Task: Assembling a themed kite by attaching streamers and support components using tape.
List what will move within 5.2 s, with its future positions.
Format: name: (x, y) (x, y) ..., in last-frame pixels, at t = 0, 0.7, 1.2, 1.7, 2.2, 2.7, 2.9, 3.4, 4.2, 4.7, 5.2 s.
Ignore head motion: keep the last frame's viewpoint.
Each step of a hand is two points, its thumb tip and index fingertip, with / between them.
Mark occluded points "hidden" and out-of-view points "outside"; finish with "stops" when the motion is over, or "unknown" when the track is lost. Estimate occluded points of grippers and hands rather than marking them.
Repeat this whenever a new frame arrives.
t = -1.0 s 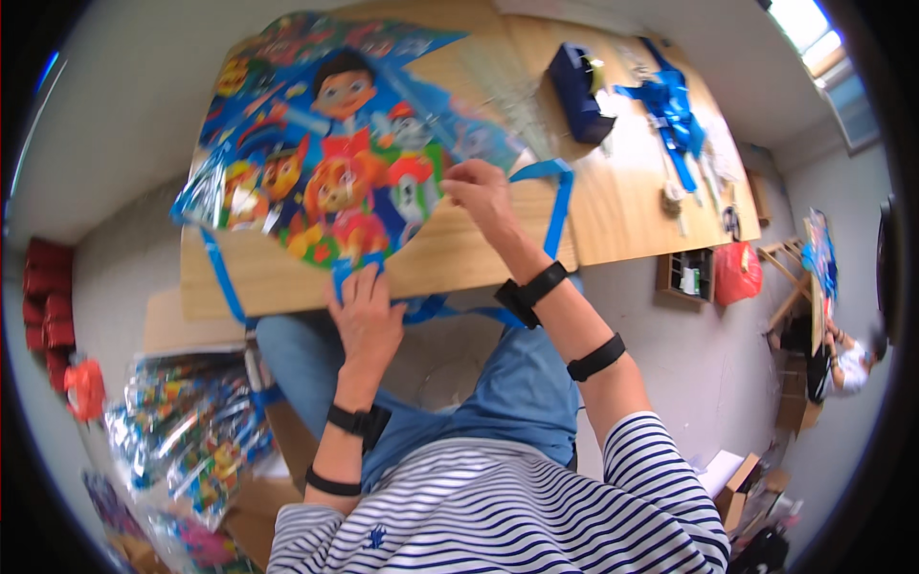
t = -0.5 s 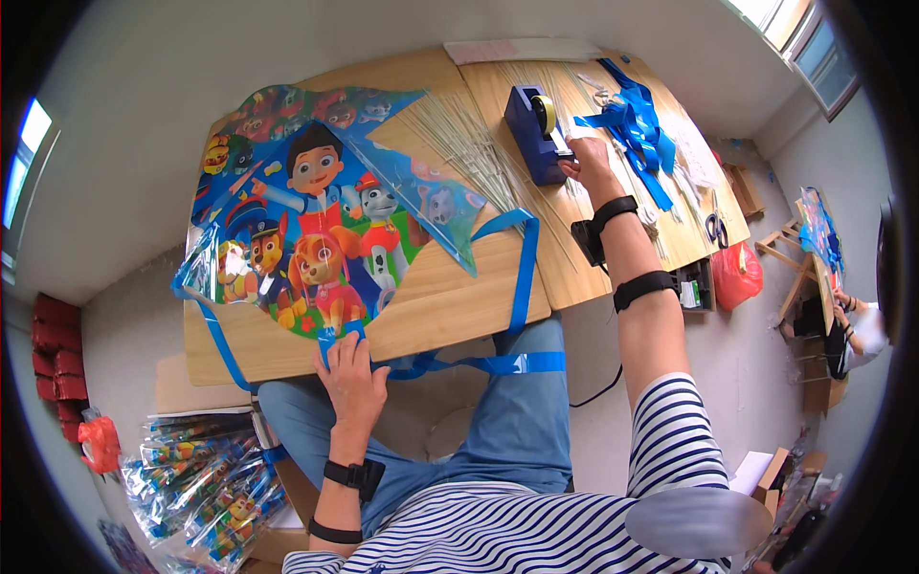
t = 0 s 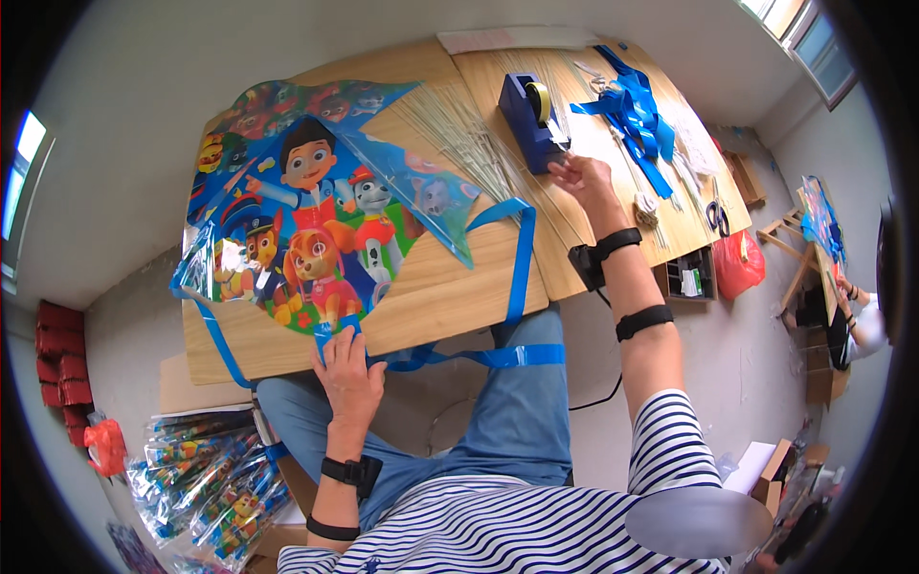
piece of clear tape: (561, 152) (558, 157) (548, 163) (347, 297) (347, 313) (353, 313) (353, 314) (360, 310) (358, 311) hidden hidden
right hand: (566, 154)/(565, 156) (561, 162)/(559, 163) (544, 165)/(542, 163) (353, 296)/(358, 290) (358, 305)/(357, 299) (360, 305)/(359, 298) (359, 306)/(358, 298) (362, 303)/(363, 290) (355, 301)/(358, 279) (361, 263)/(374, 248) (561, 127)/(563, 137)

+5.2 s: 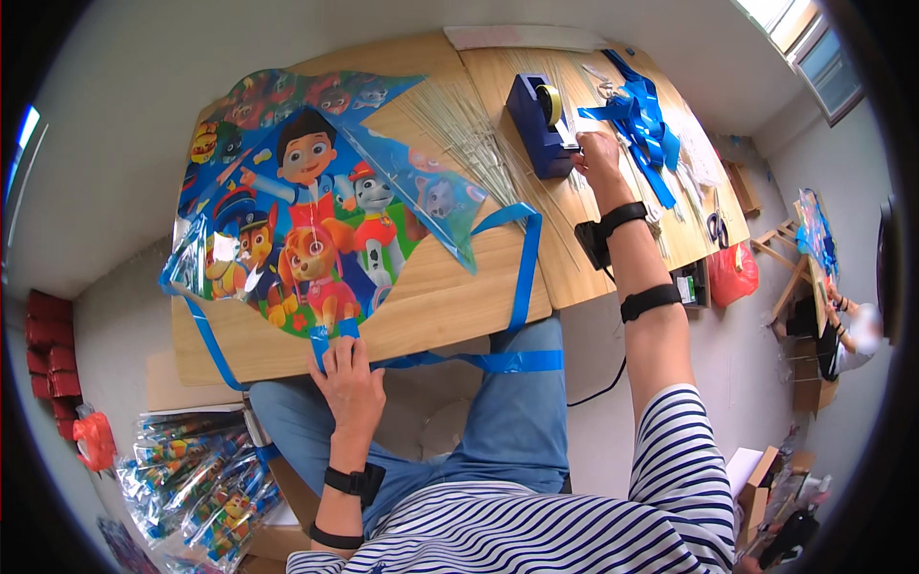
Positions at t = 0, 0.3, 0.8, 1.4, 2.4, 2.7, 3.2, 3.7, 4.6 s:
right hand: (575, 131)/(577, 141) (571, 133)/(575, 139) (581, 170)/(571, 178) (576, 164)/(576, 160) (575, 161)/(574, 162) (580, 164)/(575, 162) (583, 166)/(569, 172) (577, 160)/(578, 159) (551, 162)/(548, 163)

